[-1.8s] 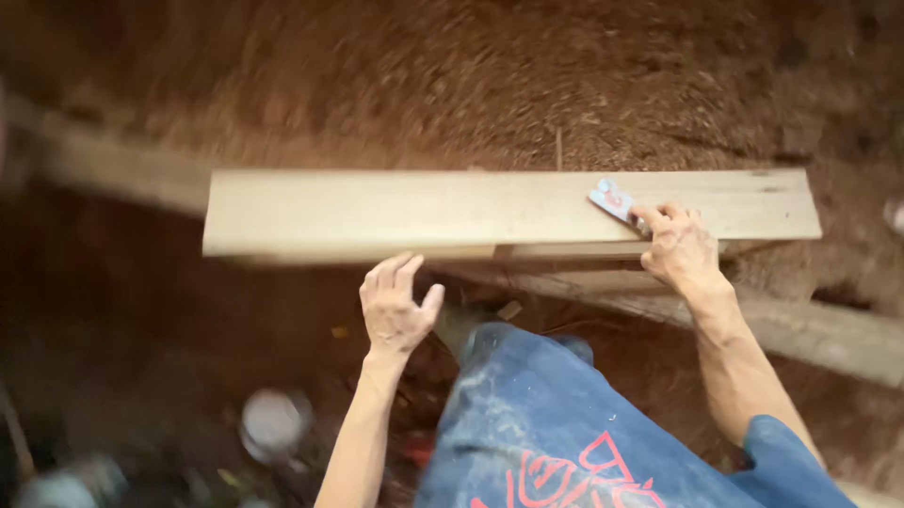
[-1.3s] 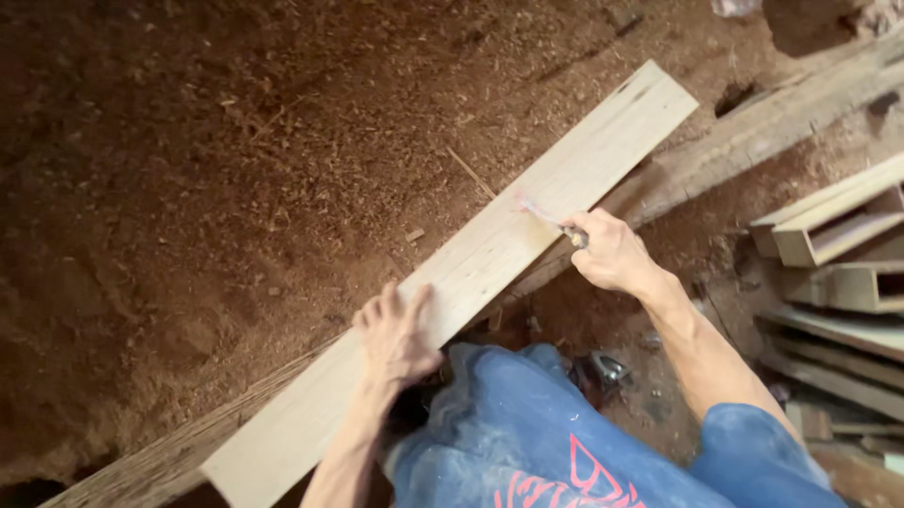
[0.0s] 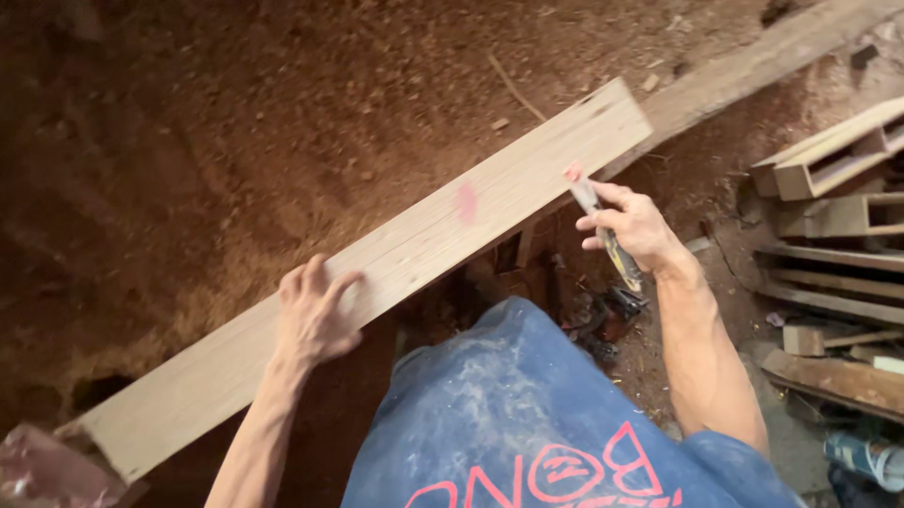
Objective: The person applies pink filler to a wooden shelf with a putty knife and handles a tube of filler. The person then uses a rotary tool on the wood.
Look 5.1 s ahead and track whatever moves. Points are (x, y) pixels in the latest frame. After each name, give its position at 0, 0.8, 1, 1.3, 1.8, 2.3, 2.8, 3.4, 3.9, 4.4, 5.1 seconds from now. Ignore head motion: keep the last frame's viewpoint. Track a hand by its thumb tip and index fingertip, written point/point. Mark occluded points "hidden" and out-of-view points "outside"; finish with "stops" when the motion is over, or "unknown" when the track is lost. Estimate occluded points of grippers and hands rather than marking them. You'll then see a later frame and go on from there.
putty knife: (603, 230) (628, 144) (628, 169) (645, 182) (531, 152) (263, 368) (132, 419) (150, 409) (192, 430) (513, 307) (666, 139)
long wooden box shelf: (379, 271) (375, 278) (382, 275) (406, 242) (407, 235) (410, 234) (410, 234) (410, 234) (410, 234) (410, 234) (438, 253)
left hand: (352, 330)/(363, 273) (421, 291)/(411, 217) (419, 290)/(408, 221) (433, 277)/(418, 219) (484, 263)/(461, 206) (188, 493)/(192, 491) (114, 498)/(119, 491) (110, 499)/(120, 492) (107, 505)/(119, 500) (284, 379)/(268, 383) (451, 210)/(432, 209)
right hand: (587, 221)/(573, 188) (607, 129)/(606, 126) (607, 145)/(603, 136) (615, 175)/(606, 170) (518, 163)/(509, 152) (225, 423)/(205, 410) (90, 466)/(85, 460) (96, 458)/(104, 452) (143, 481)/(140, 470) (478, 305)/(460, 295) (673, 148)/(665, 131)

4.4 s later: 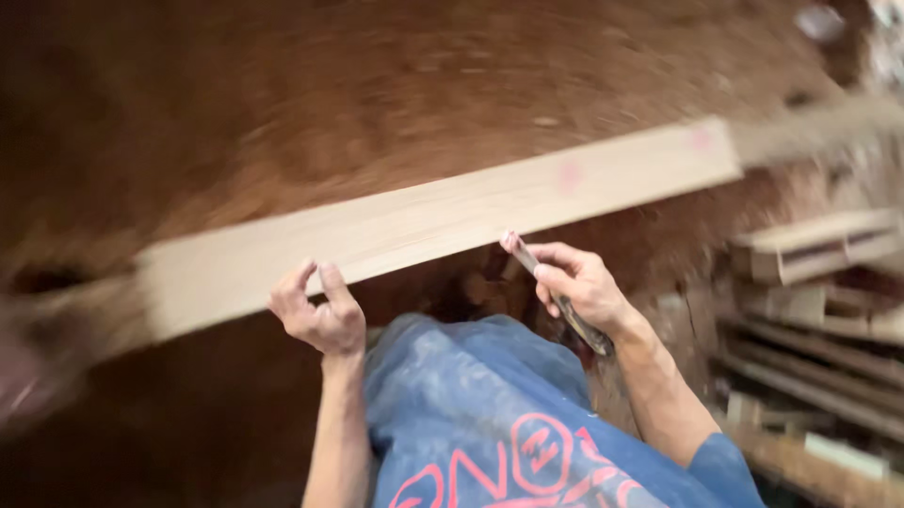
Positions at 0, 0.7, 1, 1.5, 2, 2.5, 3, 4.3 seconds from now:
putty knife: (555, 292) (754, 202) (775, 212) (760, 201) (761, 217) (773, 178) (770, 192) (561, 249)
long wooden box shelf: (445, 220) (529, 211) (523, 213) (528, 213) (530, 211) (538, 212) (534, 212) (525, 206)
left hand: (322, 264)/(304, 262) (532, 181)/(512, 173) (528, 180)/(508, 178) (536, 179)/(515, 175) (537, 179)/(517, 173) (538, 180)/(517, 176) (533, 178)/(512, 174) (419, 174)/(412, 171)
right hand: (540, 270)/(521, 257) (743, 215)/(741, 197) (763, 205)/(753, 196) (751, 196)/(745, 177) (747, 200)/(741, 186) (757, 192)/(731, 174) (780, 207)/(764, 196) (554, 269)/(551, 242)

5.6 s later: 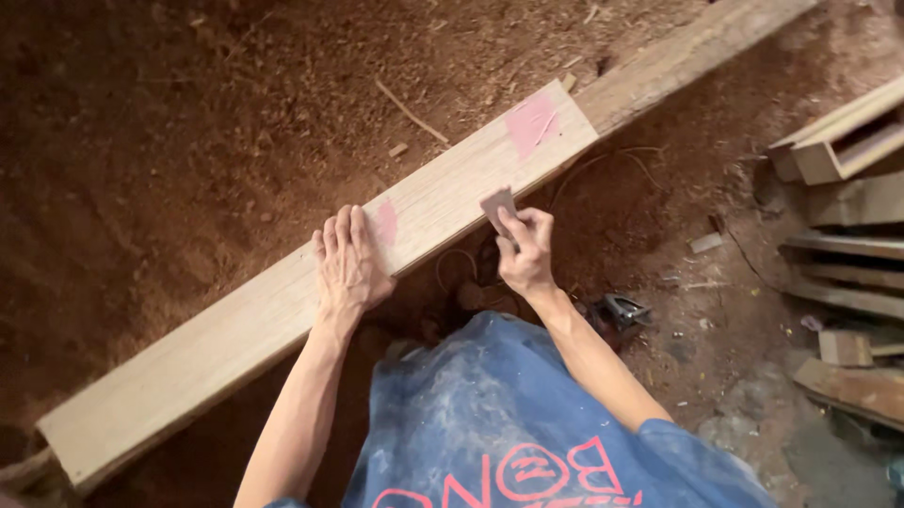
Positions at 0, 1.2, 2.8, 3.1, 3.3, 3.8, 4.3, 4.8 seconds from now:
putty knife: (507, 223) (510, 251) (591, 189) (583, 170) (579, 170) (588, 182) (574, 170) (571, 231)
long wooden box shelf: (339, 279) (348, 261) (363, 250) stops
left hand: (381, 274)/(354, 207) (382, 272)/(350, 195) (384, 255)/(348, 209) (381, 261)/(346, 194) (380, 260)/(342, 193) unknown
right hand: (504, 238)/(502, 214) (526, 255)/(517, 244) (621, 201)/(605, 186) (603, 178)/(607, 169) (593, 181)/(607, 172) (614, 192)/(599, 176) (603, 185)/(616, 182) (585, 248)/(574, 228)

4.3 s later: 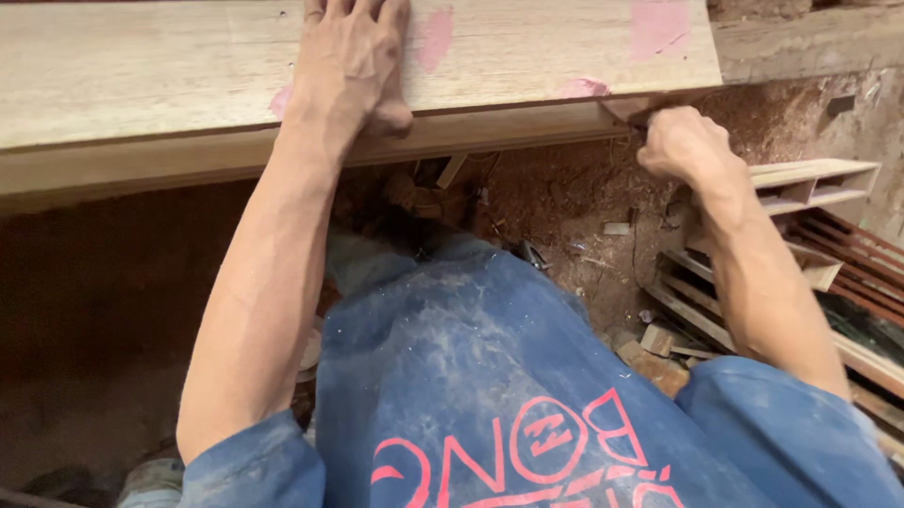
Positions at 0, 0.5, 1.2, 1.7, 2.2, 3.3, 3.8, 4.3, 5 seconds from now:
putty knife: (636, 119) (606, 184) (601, 188) (618, 169) (576, 179) (608, 124) (411, 214) (354, 161) (380, 190)
long wooden box shelf: (367, 82) (371, 84) (364, 96) (340, 98) (325, 92) (349, 72) (328, 88) (308, 79) (318, 92)
left hand: (389, 120)/outside (385, 120)/outside (380, 126)/outside (387, 113)/outside (378, 103)/outside (385, 108)/outside (196, 142)/outside (188, 116)/outside (194, 132)/outside
right hand: (657, 151)/(668, 153) (612, 208)/(610, 182) (621, 212)/(603, 191) (606, 193)/(622, 167) (569, 195)/(581, 169) (612, 154)/(612, 125) (406, 227)/(395, 202) (345, 192)/(353, 143) (396, 210)/(377, 186)

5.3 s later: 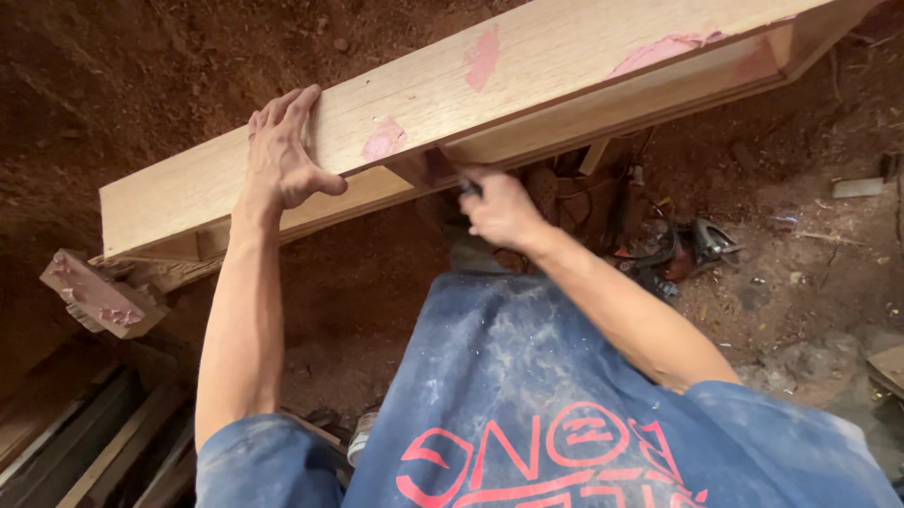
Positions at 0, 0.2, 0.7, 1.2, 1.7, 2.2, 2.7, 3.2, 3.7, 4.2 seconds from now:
putty knife: (465, 183) (453, 186) (481, 177) (483, 165) (458, 219) (476, 212) (698, 141) (718, 183) (654, 183) (523, 285)
long wooden box shelf: (410, 127) (410, 128) (418, 127) (419, 128) (421, 128) (419, 125) (416, 145) (421, 148) (412, 158) (410, 153)
left hand: (328, 189)/(309, 88) (330, 193)/(310, 91) (335, 189)/(312, 90) (336, 195)/(313, 95) (336, 190)/(313, 90) (339, 195)/(315, 94) (360, 213)/(325, 113) (366, 221)/(329, 120) (369, 228)/(330, 131) (332, 223)/(298, 123)
right hand: (467, 201)/(455, 172) (444, 199)/(443, 172) (478, 197)/(463, 172) (480, 188)/(469, 166) (471, 246)/(459, 214) (481, 224)/(464, 198) (689, 178)/(700, 140) (707, 212)/(726, 174) (658, 213)/(661, 176) (531, 306)/(522, 271)

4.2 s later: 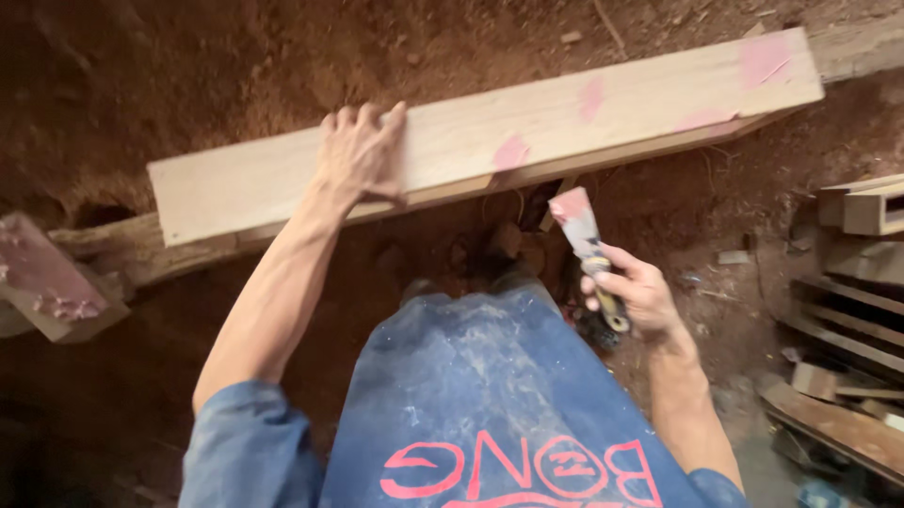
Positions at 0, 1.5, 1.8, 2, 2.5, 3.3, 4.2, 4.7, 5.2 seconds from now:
putty knife: (592, 258) (517, 203) (518, 165) (516, 170) (503, 196) (553, 200) (469, 237) (255, 241) (268, 239)
long wooden box shelf: (494, 144) hidden (433, 134) (444, 133) (464, 130) (495, 125) (489, 131) (448, 149) (442, 155)
right hand: (602, 275)/(589, 248) (545, 214)/(535, 199) (528, 179)/(526, 169) (523, 192)/(525, 174) (532, 208)/(517, 189) (562, 221)/(561, 197) (483, 252)/(464, 232) (251, 258)/(251, 225) (269, 245)/(256, 216)

